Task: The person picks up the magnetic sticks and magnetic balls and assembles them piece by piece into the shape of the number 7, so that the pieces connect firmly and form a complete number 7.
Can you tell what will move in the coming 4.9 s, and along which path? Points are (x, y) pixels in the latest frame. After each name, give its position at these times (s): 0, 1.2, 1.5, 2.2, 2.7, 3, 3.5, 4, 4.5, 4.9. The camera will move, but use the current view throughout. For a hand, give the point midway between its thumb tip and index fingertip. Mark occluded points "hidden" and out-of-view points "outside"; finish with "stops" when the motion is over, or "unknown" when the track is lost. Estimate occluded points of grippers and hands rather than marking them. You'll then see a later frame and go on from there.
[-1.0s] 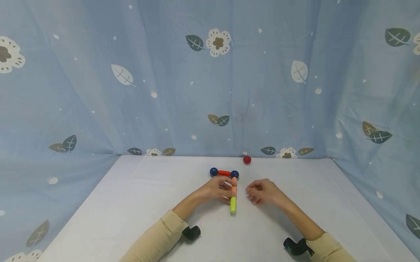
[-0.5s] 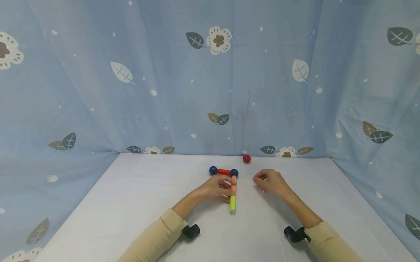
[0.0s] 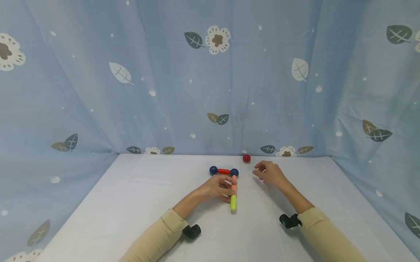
red magnetic ball: (247, 158) (246, 158) (246, 158) (247, 161) (247, 165) (246, 169) (243, 182) (242, 196) (242, 204) (242, 205)
right hand: (254, 172) (247, 159) (246, 159) (247, 162) (246, 167) (245, 172) (242, 185) (240, 200) (240, 208) (240, 209)

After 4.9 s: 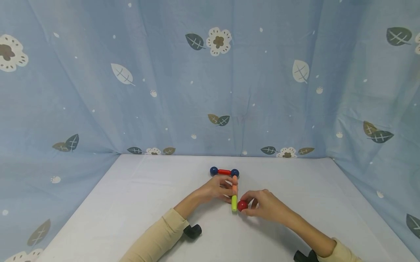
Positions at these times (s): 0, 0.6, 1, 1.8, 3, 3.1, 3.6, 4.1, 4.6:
red magnetic ball: (243, 206) (243, 209) (242, 211) (239, 212) (235, 213) (235, 212) (235, 212) (233, 213) (231, 213)
left hand: (235, 191) (235, 189) (235, 189) (236, 189) (236, 189) (235, 188) (217, 170) (213, 169) (213, 172)
right hand: (241, 210) (241, 213) (240, 216) (239, 216) (235, 215) stops

